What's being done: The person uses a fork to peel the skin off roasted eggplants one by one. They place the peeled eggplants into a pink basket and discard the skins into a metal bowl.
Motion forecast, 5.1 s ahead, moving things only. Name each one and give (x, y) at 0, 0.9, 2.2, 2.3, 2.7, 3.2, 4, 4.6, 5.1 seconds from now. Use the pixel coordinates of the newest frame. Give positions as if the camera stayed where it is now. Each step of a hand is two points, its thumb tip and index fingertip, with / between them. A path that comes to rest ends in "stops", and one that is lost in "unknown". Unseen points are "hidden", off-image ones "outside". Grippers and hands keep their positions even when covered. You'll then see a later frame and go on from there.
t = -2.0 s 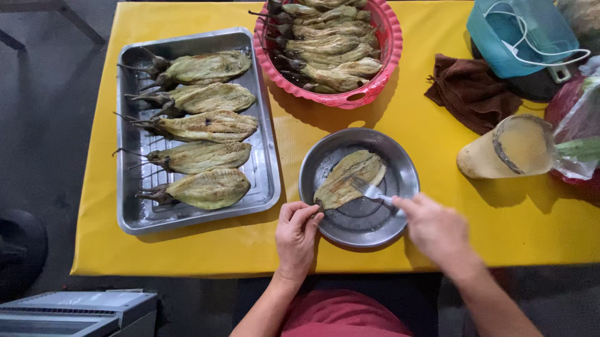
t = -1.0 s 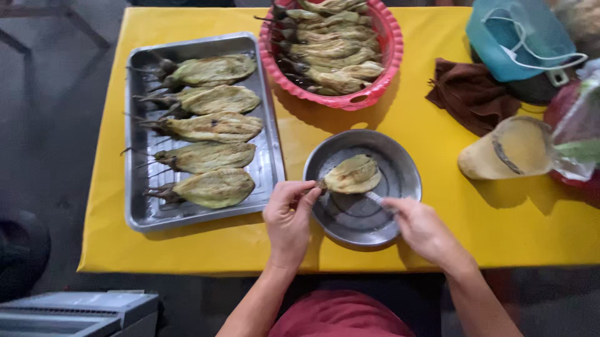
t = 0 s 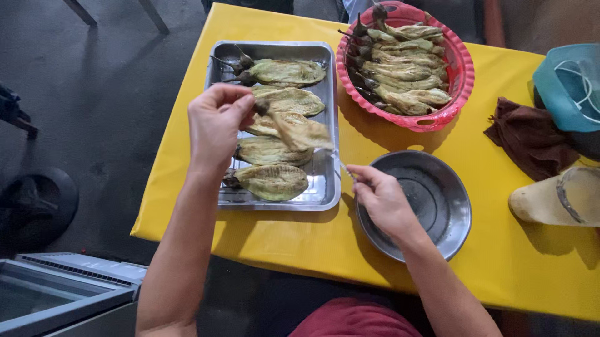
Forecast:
metal fork: (345, 168) (307, 190) (369, 173) (395, 170) (436, 238) (429, 220) (429, 202) (413, 227) (354, 172)
broad peeled roasted eggplant: (292, 129) (287, 141) (337, 139) (361, 139) (405, 199) (406, 195) (402, 199) (403, 195) (298, 140)
left hand: (250, 97)/(251, 95) (258, 113)/(256, 111) (324, 101)/(321, 99) (358, 100)/(354, 96) (360, 196)/(357, 193) (355, 210)/(351, 206) (354, 214)/(351, 209) (358, 198)/(357, 194) (237, 138)/(238, 132)
right hand: (355, 187)/(347, 170) (308, 201)/(300, 185) (378, 186)/(370, 171) (407, 187)/(398, 170) (464, 250)/(455, 238) (448, 235)/(439, 224) (442, 220)/(434, 209) (423, 244)/(413, 227) (368, 192)/(358, 174)

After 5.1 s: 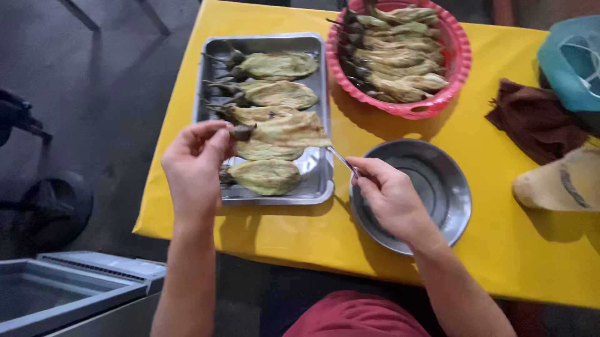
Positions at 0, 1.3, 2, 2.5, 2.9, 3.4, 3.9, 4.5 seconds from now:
metal fork: (345, 162) (435, 195) (432, 191) (425, 194) (437, 186) (428, 181) (414, 179) (407, 189)
broad peeled roasted eggplant: (283, 132) (269, 135) stops
slender peeled roasted eggplant: hidden hidden (401, 175) (391, 179) (390, 179) (390, 180) (388, 182) (391, 179)
left hand: (222, 133)/(224, 127) (344, 61)/(343, 61) (363, 191)/(358, 188) (356, 205)/(351, 203) (355, 208)/(351, 205) (356, 208)/(351, 205) stops
right hand: (359, 182)/(349, 164) (447, 212)/(441, 196) (446, 200)/(436, 187) (442, 210)/(435, 196) (453, 204)/(445, 193) (444, 197)/(437, 187) (436, 195)/(425, 185) (429, 210)/(417, 197)

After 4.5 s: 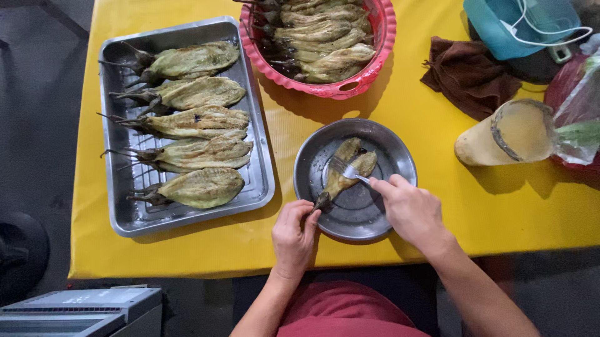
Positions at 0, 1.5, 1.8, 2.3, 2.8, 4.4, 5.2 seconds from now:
metal fork: (364, 179) (397, 180) (400, 152) (408, 159) (367, 168) (289, 210) (373, 201)
slender peeled roasted eggplant: (346, 171) (345, 173) (346, 172) (347, 174) (344, 179) (233, 187) (212, 193)
left hand: (317, 211)/(308, 209) (321, 211)/(314, 206) (319, 210)/(313, 205) (318, 212)/(312, 207) (319, 212)/(312, 209) (173, 186)/(170, 187) (328, 212)/(325, 197)
right hand: (388, 196)/(375, 184) (418, 192)/(407, 180) (426, 167)/(410, 157) (429, 174)/(416, 162) (391, 183)/(378, 173) (312, 222)/(301, 212) unknown

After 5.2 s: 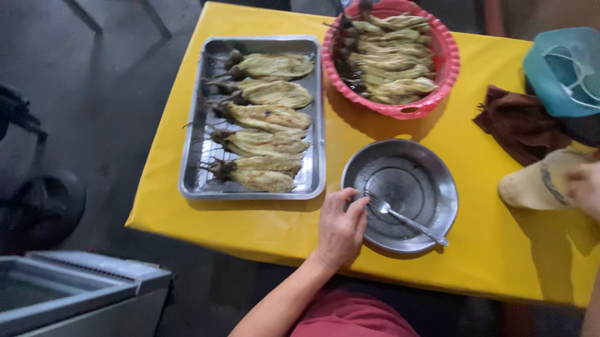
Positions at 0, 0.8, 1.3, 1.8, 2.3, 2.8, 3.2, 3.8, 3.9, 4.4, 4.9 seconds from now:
left hand: (363, 212)/(365, 197) (353, 209)/(357, 197) (349, 221)/(353, 209) (348, 222)/(350, 210) (351, 220)/(352, 208) (350, 216)/(350, 206) stops

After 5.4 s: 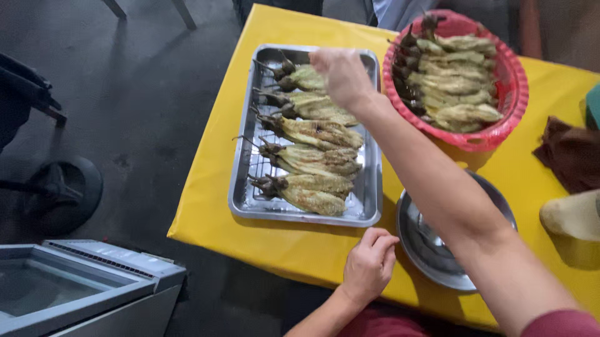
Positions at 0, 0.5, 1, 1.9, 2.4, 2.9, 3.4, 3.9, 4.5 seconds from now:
left hand: (391, 250)/(394, 243) (390, 251)/(393, 245) (397, 254)/(400, 245) (402, 261)/(411, 253) (411, 262)/(417, 254) (414, 258)/(419, 251) stops
right hand: (322, 53)/(312, 50) (353, 87)/(349, 86) (590, 181)/(589, 176) outside/(599, 184) (399, 80)/(393, 79) (365, 77)/(352, 79) (356, 55)/(342, 56) (307, 75)/(300, 82) (359, 118)/(347, 121)

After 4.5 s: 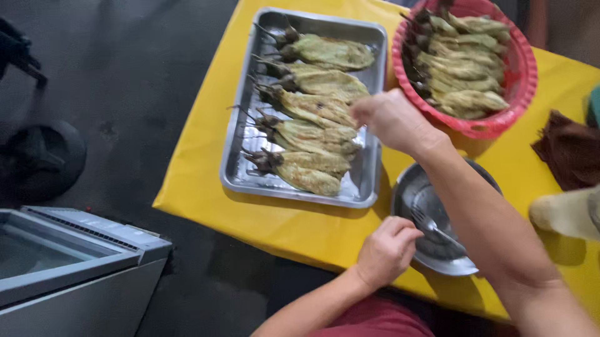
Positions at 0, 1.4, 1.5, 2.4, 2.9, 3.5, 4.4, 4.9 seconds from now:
left hand: (413, 244)/(418, 238) (399, 249)/(406, 244) (400, 249)/(407, 244) (418, 243)/(422, 236) (417, 247)/(424, 230) (418, 244)/(421, 235) (407, 246)/(414, 239) (402, 246)/(409, 239)
right hand: (369, 101)/(356, 104) (560, 212)/(549, 206) (574, 211)/(565, 209) (340, 63)/(335, 64) (323, 63)/(314, 62) (338, 84)/(330, 85) (594, 198)/(592, 192) (558, 200)/(552, 198)

